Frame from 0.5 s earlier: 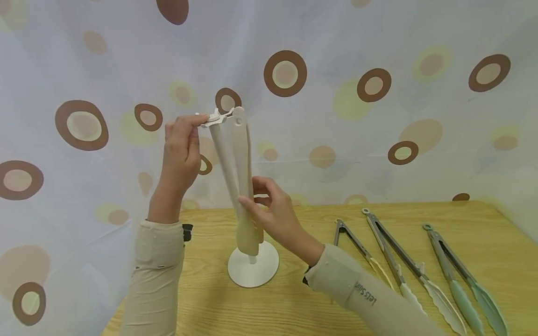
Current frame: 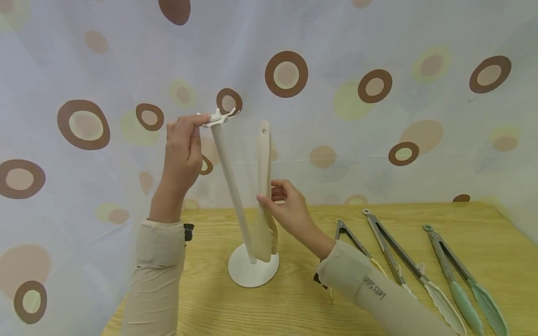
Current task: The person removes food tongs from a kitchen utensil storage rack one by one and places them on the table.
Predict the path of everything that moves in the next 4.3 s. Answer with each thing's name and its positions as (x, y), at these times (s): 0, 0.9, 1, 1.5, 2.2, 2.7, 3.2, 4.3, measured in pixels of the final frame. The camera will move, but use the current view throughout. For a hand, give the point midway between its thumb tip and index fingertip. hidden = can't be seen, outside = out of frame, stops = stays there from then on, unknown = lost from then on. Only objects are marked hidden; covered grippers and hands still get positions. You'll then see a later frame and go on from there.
beige plastic food tongs: (264, 193) (289, 211) (289, 213) (294, 222) (297, 234) (299, 243) (297, 248) hidden
right hand: (270, 191) (293, 201) (294, 203) (299, 213) (300, 224) (298, 235) (297, 238) unknown

